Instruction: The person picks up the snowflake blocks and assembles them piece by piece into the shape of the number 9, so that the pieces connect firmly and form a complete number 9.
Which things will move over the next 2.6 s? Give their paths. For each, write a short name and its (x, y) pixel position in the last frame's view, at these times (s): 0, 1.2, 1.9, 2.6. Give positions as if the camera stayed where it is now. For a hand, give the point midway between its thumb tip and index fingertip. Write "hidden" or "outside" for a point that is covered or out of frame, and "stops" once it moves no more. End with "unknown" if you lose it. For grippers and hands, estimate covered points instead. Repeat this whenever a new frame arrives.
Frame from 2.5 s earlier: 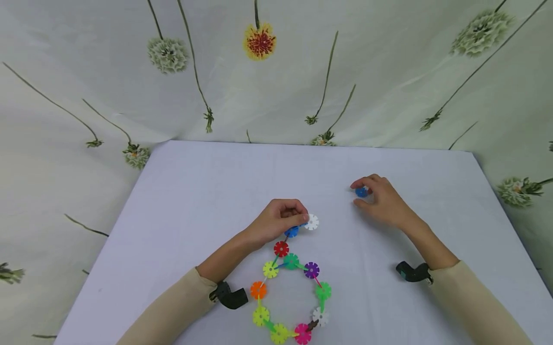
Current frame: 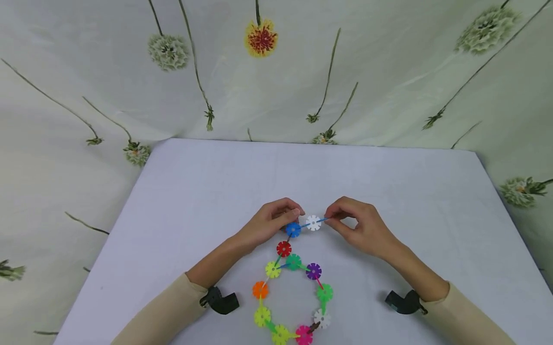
blue snowflake block: (325, 219) (356, 241) (354, 260) (323, 254)
multicolored snowflake block assembly: (293, 284) (294, 251) (309, 220) (321, 197)
left hand: (289, 215) (271, 227) (291, 185) (278, 184)
right hand: (316, 221) (334, 213) (313, 205) (328, 193)

